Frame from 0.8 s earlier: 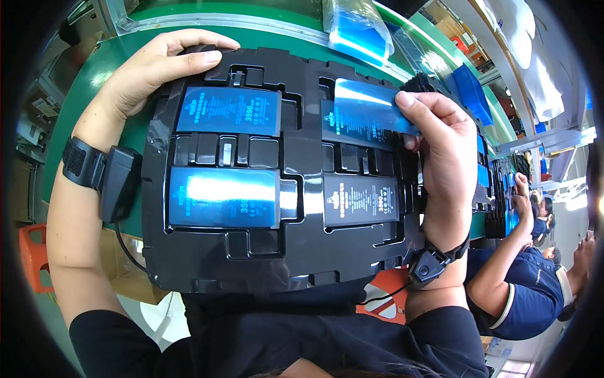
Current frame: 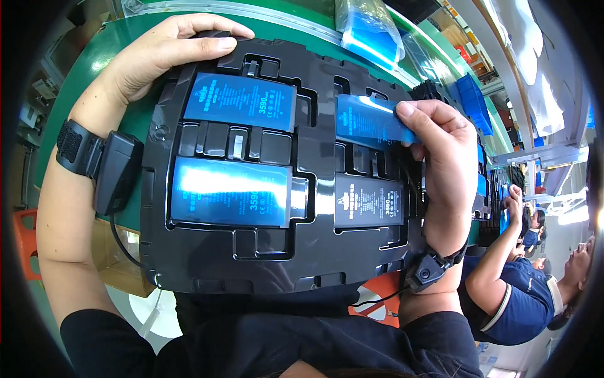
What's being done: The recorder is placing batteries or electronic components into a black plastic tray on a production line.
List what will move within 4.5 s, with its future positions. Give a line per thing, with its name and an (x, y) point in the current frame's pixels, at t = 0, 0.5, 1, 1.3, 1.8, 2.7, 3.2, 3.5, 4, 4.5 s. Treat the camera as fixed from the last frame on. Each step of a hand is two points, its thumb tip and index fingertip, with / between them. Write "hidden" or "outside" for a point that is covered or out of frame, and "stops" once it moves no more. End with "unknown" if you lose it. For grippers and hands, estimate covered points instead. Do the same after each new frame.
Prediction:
blue protective film sheet: hidden hidden hidden hidden hidden hidden (372, 34) (375, 40) (382, 35) outside
left hand: (232, 48)/(245, 40) (227, 47)/(244, 40) (226, 47)/(243, 39) (229, 46)/(244, 40) (237, 41)/(251, 36) (246, 47)/(257, 39) (247, 47)/(258, 39) (246, 49)/(257, 40) (245, 41)/(256, 39) outside
right hand: (402, 109)/(399, 112) (400, 109)/(397, 111) (392, 112)/(392, 116) (405, 119)/(416, 110) (430, 164)/(418, 147) (379, 59)/(382, 47) (390, 48)/(390, 42) (395, 54)/(396, 47) (412, 36)/(410, 34) outside

